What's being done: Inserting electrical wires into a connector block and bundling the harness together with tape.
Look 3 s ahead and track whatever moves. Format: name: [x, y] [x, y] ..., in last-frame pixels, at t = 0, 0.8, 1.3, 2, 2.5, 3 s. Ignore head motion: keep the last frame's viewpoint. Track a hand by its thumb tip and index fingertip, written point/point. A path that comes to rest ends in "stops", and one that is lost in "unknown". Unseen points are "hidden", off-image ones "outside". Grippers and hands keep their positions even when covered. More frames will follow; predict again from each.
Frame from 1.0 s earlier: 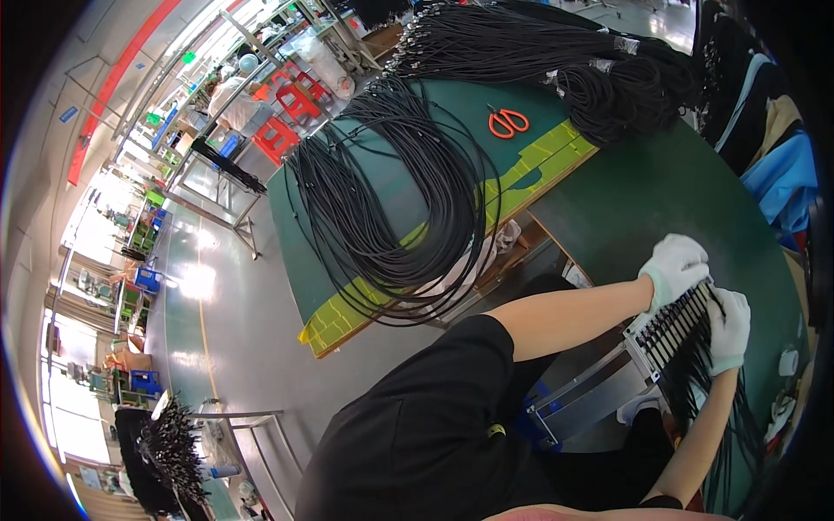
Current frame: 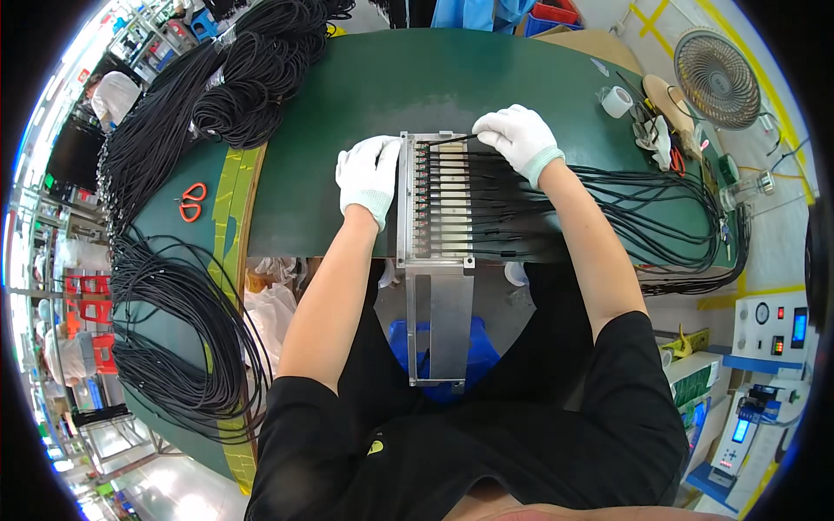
hinged metal fixture lid: [443, 326] [443, 326] [444, 325] [456, 196] [445, 197] [448, 193]
black cable with connector end: [467, 137] [470, 144] [482, 146] hidden hidden hidden
right hand: [482, 134]/[482, 132] [482, 151]/[461, 143] [466, 334]/[421, 339] [474, 174]/[476, 147] [431, 194]/[443, 146] [433, 213]/[446, 164]

